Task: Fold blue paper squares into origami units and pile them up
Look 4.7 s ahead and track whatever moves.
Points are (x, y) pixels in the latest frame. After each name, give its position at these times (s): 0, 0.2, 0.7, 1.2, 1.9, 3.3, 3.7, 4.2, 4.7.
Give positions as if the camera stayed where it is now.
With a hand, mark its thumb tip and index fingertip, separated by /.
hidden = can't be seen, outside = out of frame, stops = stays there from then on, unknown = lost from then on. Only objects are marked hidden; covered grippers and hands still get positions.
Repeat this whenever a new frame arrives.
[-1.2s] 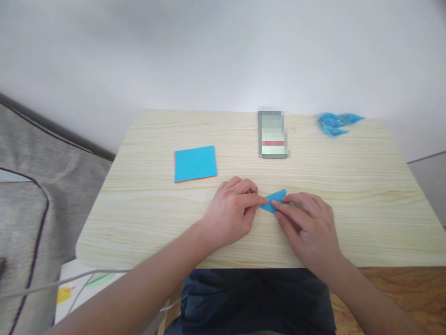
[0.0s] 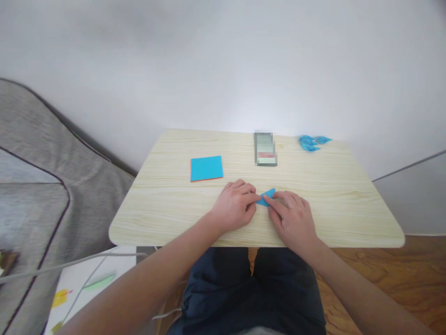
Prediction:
folded blue origami paper: (266, 197) (267, 198) (264, 197) (264, 198) (266, 195) (264, 171) (262, 170) (265, 187) (269, 193)
left hand: (254, 203)/(262, 201) (255, 212)/(264, 206) (259, 218)/(269, 212) (281, 234)/(278, 215) (290, 238)/(280, 209) (261, 178)/(261, 173) (260, 173)/(260, 173) (261, 194)/(263, 192) (264, 197)/(263, 196)
right hand: (272, 209)/(264, 199) (267, 214)/(264, 199) (271, 208)/(264, 200) (272, 193)/(267, 192) (269, 191)/(264, 188) (266, 169)/(266, 165) (265, 169)/(266, 166) (273, 195)/(269, 194) (276, 201)/(273, 197)

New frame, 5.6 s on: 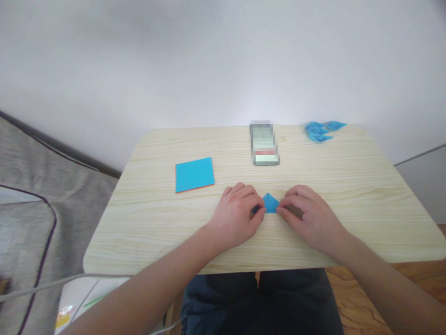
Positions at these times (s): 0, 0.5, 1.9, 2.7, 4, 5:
left hand: (264, 209)/(264, 210) (262, 207)/(258, 208) (253, 219)/(262, 207) (256, 217)/(258, 217) (252, 223)/(265, 213) (266, 204)/(272, 194)
right hand: (281, 209)/(280, 209) (280, 206)/(284, 208) (282, 218)/(269, 210) (278, 205)/(275, 206) (283, 207)/(273, 204) (287, 207)/(282, 200)

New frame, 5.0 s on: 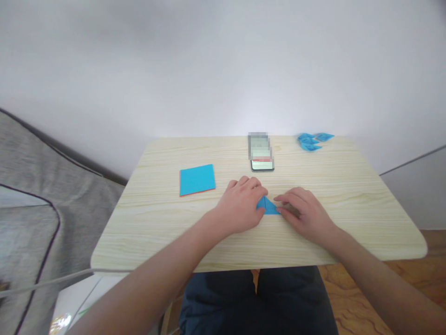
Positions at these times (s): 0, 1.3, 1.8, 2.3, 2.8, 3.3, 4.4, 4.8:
left hand: (262, 206)/(267, 197) (260, 212)/(263, 207) (258, 209)/(259, 210) (256, 206)/(255, 208) (253, 206)/(250, 207) (254, 203)/(249, 206) (264, 205)/(261, 203) (263, 204)/(261, 203)
right hand: (281, 209)/(276, 203) (278, 208)/(270, 205) (276, 210)/(272, 209) (273, 206)/(273, 208) (276, 206)/(277, 208) (274, 204)/(280, 208) stops

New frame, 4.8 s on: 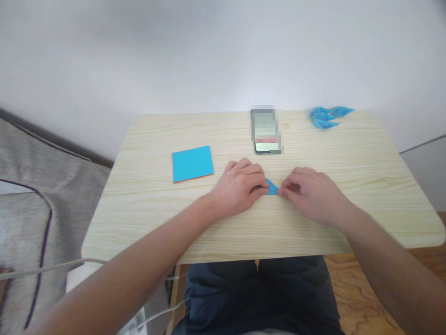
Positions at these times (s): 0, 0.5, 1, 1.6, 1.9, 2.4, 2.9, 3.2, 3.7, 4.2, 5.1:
folded blue origami paper: (270, 188) (268, 188) (268, 188) (267, 188) (268, 189) (268, 188) (267, 187) (268, 187) (269, 189) (269, 191) (256, 158)
left hand: (269, 191)/(266, 190) (259, 188)/(266, 189) (255, 189)/(268, 190) (256, 192)/(267, 190) (261, 194)/(268, 191) (262, 192)/(267, 188) (260, 193)/(269, 181) (257, 191)/(270, 182) (259, 190)/(268, 182) (257, 191)/(266, 185) (255, 167)/(257, 153)
right hand: (281, 188)/(287, 194) (285, 191)/(285, 191) (272, 193)/(275, 191) (273, 192)/(283, 184) (276, 190)/(284, 186) (271, 191)/(281, 186) (271, 191)/(276, 185) (276, 191)/(276, 183) (274, 195)/(276, 190) (284, 197)/(284, 195) (267, 169)/(273, 166)

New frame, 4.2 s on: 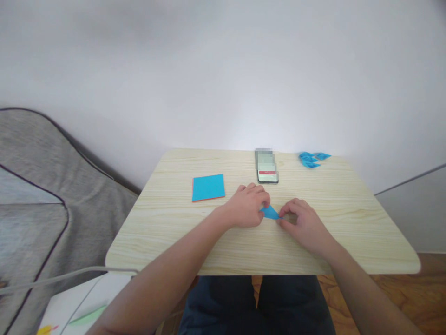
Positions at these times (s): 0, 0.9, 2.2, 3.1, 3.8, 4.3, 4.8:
folded blue origami paper: (270, 213) (260, 186) (256, 180) (256, 180) (255, 181) (254, 181) (259, 181)
left hand: (260, 212)/(267, 208) (259, 192)/(261, 182) (256, 186)/(259, 178) (258, 184)/(259, 176) (256, 186)/(258, 177) (251, 184)/(256, 177) (258, 188)/(262, 180)
right hand: (282, 220)/(281, 218) (268, 194)/(273, 192) (259, 192)/(262, 186) (261, 193)/(264, 185) (259, 194)/(262, 187) (257, 192)/(261, 188) (262, 185)/(261, 185)

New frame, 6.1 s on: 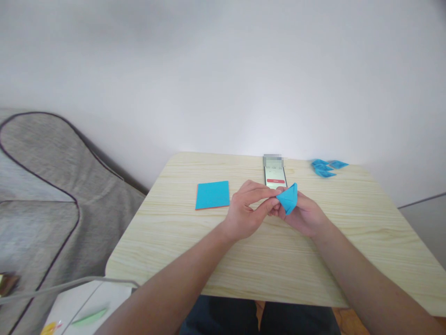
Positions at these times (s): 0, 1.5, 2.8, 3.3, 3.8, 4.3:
folded blue origami paper: (288, 198) (274, 204) (272, 195) stops
left hand: (278, 202)/(284, 192) (269, 193)/(267, 196) (266, 192)/(271, 189) (267, 193)/(272, 191) (272, 198)/(273, 194) (273, 202)/(273, 199)
right hand: (281, 197)/(276, 200) (271, 201)/(273, 202) (275, 196)/(277, 188) stops

